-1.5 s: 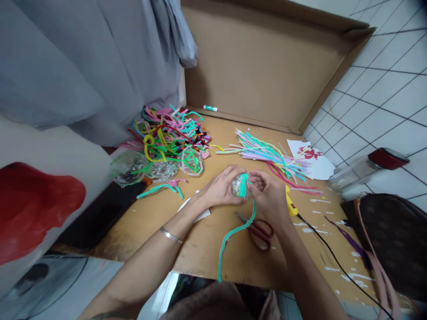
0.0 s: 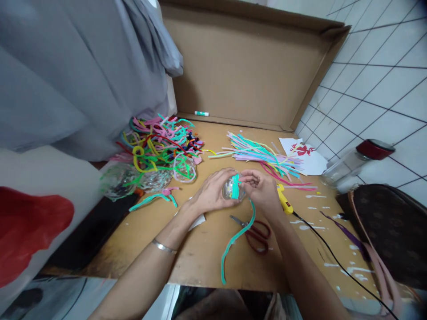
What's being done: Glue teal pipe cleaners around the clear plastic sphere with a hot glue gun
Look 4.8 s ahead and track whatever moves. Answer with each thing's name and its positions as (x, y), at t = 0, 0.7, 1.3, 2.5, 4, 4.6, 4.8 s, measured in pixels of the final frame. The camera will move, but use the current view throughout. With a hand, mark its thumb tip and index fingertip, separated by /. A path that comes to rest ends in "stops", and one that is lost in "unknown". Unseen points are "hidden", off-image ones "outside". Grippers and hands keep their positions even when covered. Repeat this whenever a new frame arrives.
teal pipe cleaner: (247, 227) (246, 226) (246, 226) (249, 225) (251, 225) (240, 221) (240, 220)
right hand: (232, 185)/(229, 177) (232, 186)/(229, 176) (231, 185)/(228, 175) (237, 185)/(231, 187) (234, 185)/(231, 188) (235, 180)/(229, 183) (237, 183)/(233, 180)

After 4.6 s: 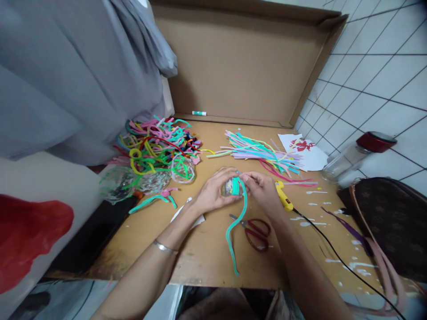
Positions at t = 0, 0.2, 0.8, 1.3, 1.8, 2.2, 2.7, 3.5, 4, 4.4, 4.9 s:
yellow hot glue gun: (281, 193) (281, 193) (281, 193) (281, 193) (281, 193) (281, 193) (281, 193) (281, 193) (273, 187) (278, 175) (262, 163)
teal pipe cleaner: (239, 220) (239, 218) (241, 219) (241, 219) (248, 220) (249, 220) (250, 219) (226, 216) (222, 212) (204, 205) (200, 201)
left hand: (230, 199)/(230, 177) (230, 201)/(230, 177) (232, 200)/(233, 179) (232, 199)/(234, 178) (232, 198)/(232, 176) (231, 198)/(233, 177) (230, 198)/(229, 176) (221, 193)/(214, 173) (222, 190)/(212, 165) stops
right hand: (233, 178)/(228, 181) (236, 181)/(231, 178) (234, 182)/(232, 184) (236, 181)/(232, 183) (236, 189)/(232, 187) (236, 188)/(232, 196) (232, 187)/(233, 193) (247, 184)/(240, 183) (258, 192)/(269, 192) (264, 186)/(270, 184) (251, 174)/(255, 172)

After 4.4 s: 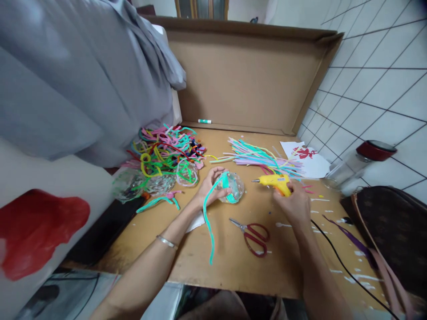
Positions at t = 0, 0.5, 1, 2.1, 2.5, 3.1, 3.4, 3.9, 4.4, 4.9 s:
yellow hot glue gun: (278, 181) (261, 169) (261, 175) (259, 178) (259, 179) (260, 178) (260, 177) (260, 172) (261, 175) (261, 176)
left hand: (222, 194)/(213, 172) (220, 194)/(214, 173) (222, 200)/(216, 176) (219, 203)/(216, 176) (220, 204)/(216, 177) (221, 203)/(218, 177) stops
right hand: (265, 192)/(271, 190) (251, 180)/(255, 178) (250, 185)/(255, 183) (249, 188)/(253, 185) (251, 187)/(253, 185) (252, 188)/(254, 184) (253, 187)/(255, 183) (255, 186)/(259, 185) (255, 186)/(256, 183) (254, 186)/(255, 182)

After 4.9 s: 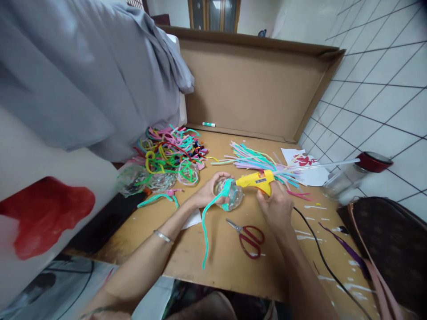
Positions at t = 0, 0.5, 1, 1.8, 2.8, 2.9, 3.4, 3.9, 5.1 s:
yellow hot glue gun: (258, 180) (258, 181) (259, 182) (259, 183) (268, 187) (268, 187) (267, 191) stops
teal pipe cleaner: (204, 213) (202, 216) (200, 216) (200, 217) (205, 218) (207, 218) (233, 222) (244, 224) (236, 230)

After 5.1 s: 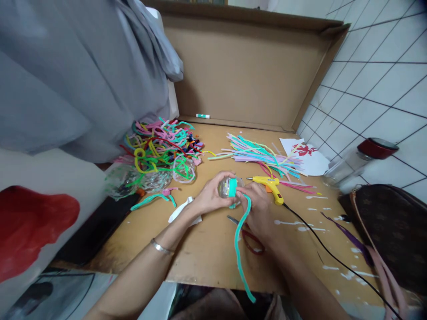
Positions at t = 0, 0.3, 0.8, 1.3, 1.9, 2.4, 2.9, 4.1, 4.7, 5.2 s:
teal pipe cleaner: (240, 226) (238, 227) (236, 227) (235, 228) (232, 228) (231, 228) (232, 226) (233, 226) (236, 223) (237, 220)

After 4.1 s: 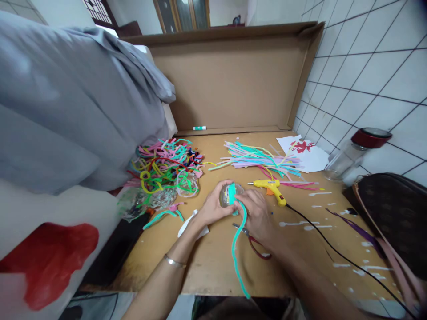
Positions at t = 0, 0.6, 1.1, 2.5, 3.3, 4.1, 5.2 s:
teal pipe cleaner: (238, 232) (240, 229) (241, 226) (241, 224) (241, 223) (233, 222) (239, 225)
right hand: (226, 204)/(223, 201) (226, 204)/(222, 202) (227, 205)/(222, 200) (227, 203)/(221, 197) (228, 202)/(222, 195) (229, 202)/(225, 192) (228, 202)/(226, 205)

